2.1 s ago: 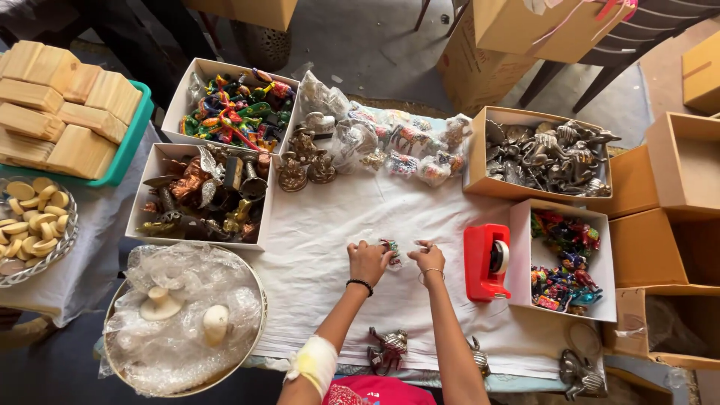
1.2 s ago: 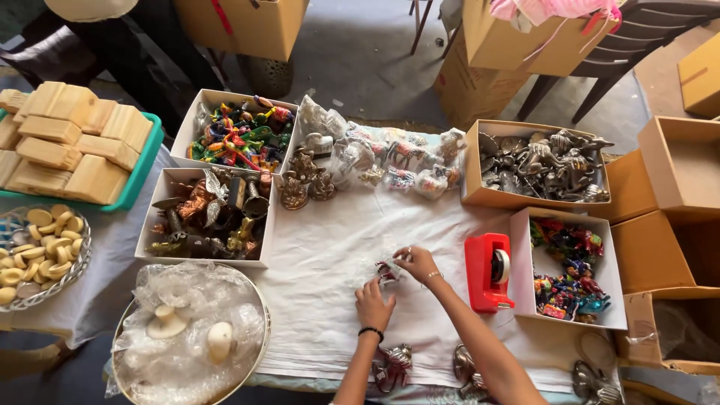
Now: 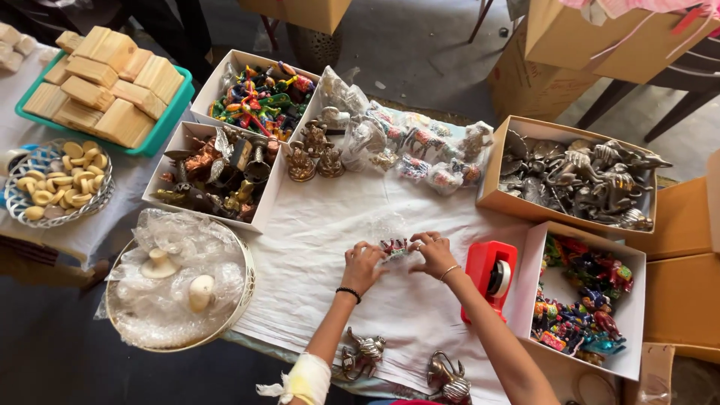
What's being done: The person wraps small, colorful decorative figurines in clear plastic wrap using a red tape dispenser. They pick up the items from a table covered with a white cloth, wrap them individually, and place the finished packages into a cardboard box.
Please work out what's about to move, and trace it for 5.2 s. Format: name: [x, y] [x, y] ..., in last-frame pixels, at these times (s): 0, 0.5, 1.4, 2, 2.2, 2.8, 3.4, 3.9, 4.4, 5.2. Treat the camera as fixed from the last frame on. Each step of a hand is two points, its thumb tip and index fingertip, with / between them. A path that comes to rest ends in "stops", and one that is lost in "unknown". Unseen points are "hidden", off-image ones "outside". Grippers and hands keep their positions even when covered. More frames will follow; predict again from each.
small painted figurine: [394, 247] [387, 257] [396, 256] [396, 261] [396, 260] [398, 265] [396, 261] [395, 267] [397, 266] [398, 273]
clear plastic wrap piece: [393, 234] [387, 241] [399, 243] [395, 244] [395, 245] [401, 247] [397, 258] [400, 262] [399, 264] [399, 269]
left hand: [388, 278]/[386, 257] [373, 245]/[369, 245] [390, 260]/[394, 257] [391, 259]/[393, 260] [389, 260]/[392, 260] [393, 260]/[394, 258] [398, 265]/[378, 211] [395, 255]/[392, 238] [381, 259]/[393, 257] [389, 276]/[391, 272]
right hand: [408, 271]/[409, 252] [399, 251]/[404, 248] [414, 234]/[417, 232] [439, 240]/[442, 220] [419, 238]/[426, 225] [409, 240]/[426, 225] [404, 250]/[411, 240] [403, 264]/[410, 250] [411, 270]/[406, 261] [412, 278]/[406, 278]

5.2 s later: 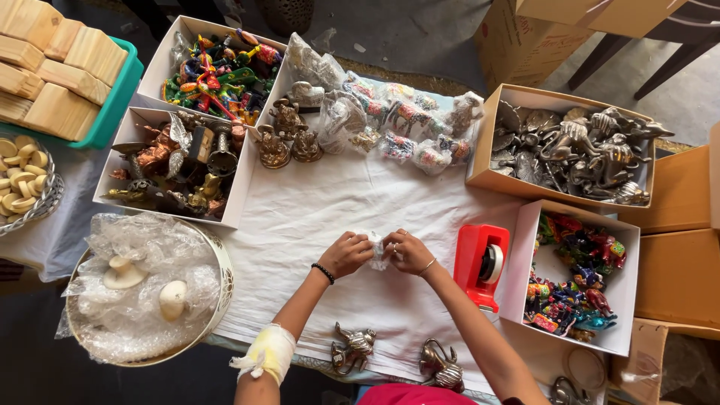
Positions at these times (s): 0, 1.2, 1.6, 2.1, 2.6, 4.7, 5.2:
small painted figurine: [378, 254] [390, 258] [396, 260] [392, 266] [394, 271] [368, 259] [373, 261]
clear plastic wrap piece: [378, 250] [390, 258] [396, 260] [394, 265] [397, 270] [369, 257] [373, 260]
left hand: [368, 257]/[370, 255] [381, 254]/[381, 249] [389, 263]/[388, 254] [394, 276]/[392, 260] [398, 280]/[394, 262] [356, 244]/[372, 253] [366, 247]/[376, 250]
right hand: [392, 258]/[386, 260] [402, 255]/[397, 247] [406, 265]/[398, 256] [490, 287]/[485, 284] [475, 308]/[471, 311] unknown

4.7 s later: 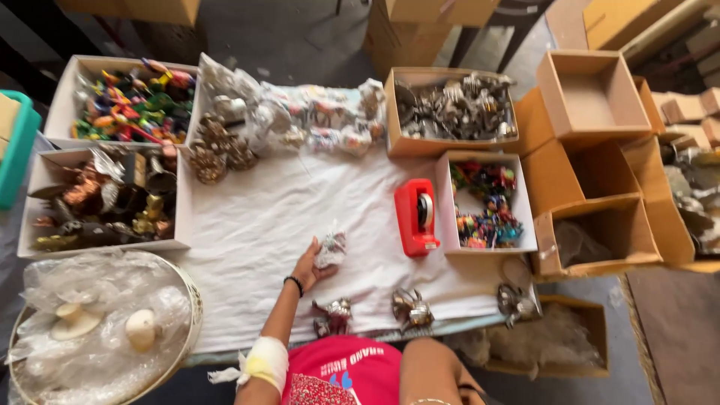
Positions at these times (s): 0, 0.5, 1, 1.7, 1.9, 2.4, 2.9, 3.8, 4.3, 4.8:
small painted figurine: [331, 250] [335, 250] [346, 187] [342, 189] [341, 198] [343, 205] [334, 208] [328, 216] [326, 222] [335, 252]
clear plastic wrap piece: [331, 249] [336, 249] [346, 187] [341, 191] [339, 199] [343, 205] [334, 208] [327, 214] [325, 218] [333, 249]
left hand: [316, 239]/[332, 244] [326, 239]/[335, 241] [334, 185]/[340, 182] [332, 196]/[333, 176] [323, 205]/[335, 184] [333, 220]/[336, 188] [330, 221]/[333, 191] [334, 227]/[313, 204] [336, 231]/[333, 215] [343, 259]/[341, 246]

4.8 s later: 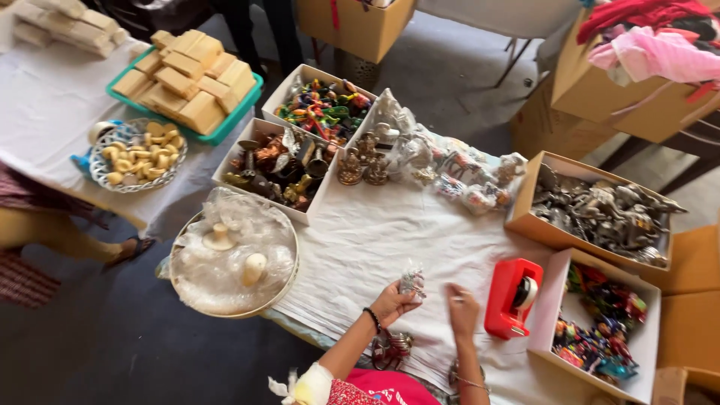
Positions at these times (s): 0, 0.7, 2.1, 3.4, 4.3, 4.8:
small painted figurine: [412, 283] [408, 301] [450, 246] [443, 231] [443, 239] [441, 253]
clear plastic wrap piece: [412, 280] [407, 297] [450, 243] [443, 229] [442, 236] [440, 250]
left hand: [417, 293]/[419, 281] [414, 306]/[413, 293] [448, 255]/[451, 253] [442, 246]/[426, 215] [440, 255]/[446, 246] [437, 271]/[443, 261]
right hand: [452, 290]/[458, 285] [516, 314]/[508, 324] [456, 282]/[459, 275] [447, 274]/[446, 264] [443, 258]/[446, 249] [441, 249]/[465, 234]

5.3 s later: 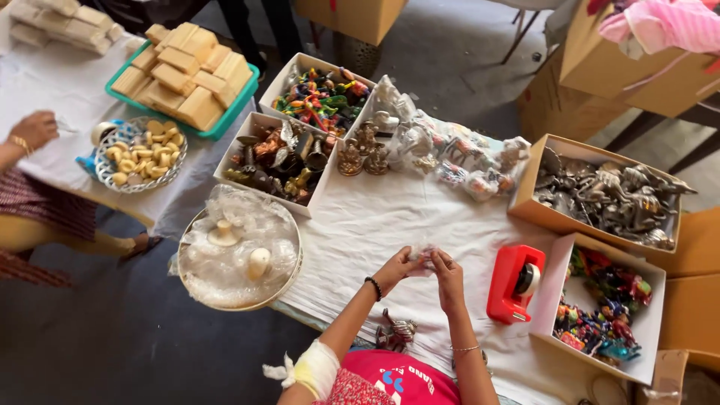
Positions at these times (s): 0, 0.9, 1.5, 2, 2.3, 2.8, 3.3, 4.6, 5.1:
small painted figurine: [425, 260] [421, 265] [428, 261] [440, 267] [446, 277] [448, 269] [459, 273] [450, 266] [432, 263]
clear plastic wrap piece: [425, 258] [421, 263] [429, 259] [440, 267] [446, 277] [448, 269] [459, 273] [450, 266] [432, 263]
left hand: [423, 258]/[425, 251] [419, 262]/[427, 255] [426, 259]/[432, 251] [440, 277]/[445, 260] [451, 277]/[455, 264] [452, 271]/[455, 256] [459, 281]/[467, 279] [456, 274]/[450, 277] [438, 271]/[436, 268]
right hand: [434, 253]/[430, 246] [433, 260]/[431, 257] [437, 261]/[439, 251] [452, 270]/[452, 260] [518, 301]/[522, 300] [509, 313]/[502, 313] [494, 282]/[497, 274] [454, 264]/[449, 269] [436, 267]/[442, 287]

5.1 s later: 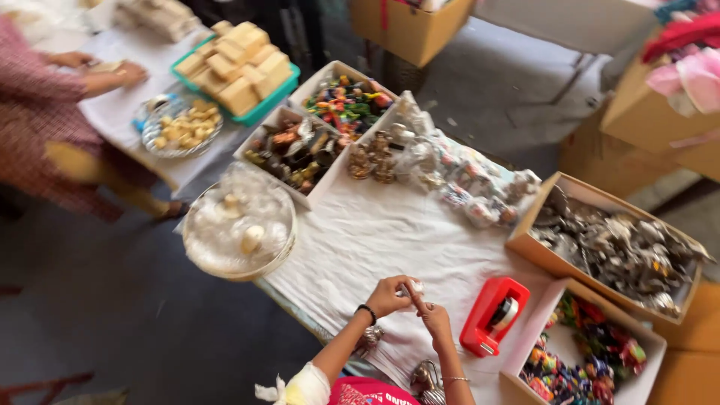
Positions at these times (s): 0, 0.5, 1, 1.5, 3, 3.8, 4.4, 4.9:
small painted figurine: [413, 289] [417, 264] [430, 272] [476, 244] [489, 210] hidden hidden hidden
clear plastic wrap piece: [413, 289] [417, 264] [430, 272] [476, 244] [489, 210] hidden hidden hidden
clear plastic wrap piece: hidden hidden hidden hidden hidden [252, 219] [354, 260] [370, 278]
left hand: [414, 298]/[413, 294] [416, 269]/[417, 244] [432, 277]/[431, 253] [475, 248]/[473, 232] [485, 219]/[493, 210] [274, 223]/[267, 220] [362, 274]/[362, 271] [358, 259]/[358, 256]
right hand: [417, 295]/[421, 317] [415, 313]/[437, 303] [413, 313]/[436, 298] [416, 314]/[439, 302] [422, 316]/[447, 305] [431, 309]/[453, 299] [372, 264]/[367, 260] [378, 295]/[387, 280]

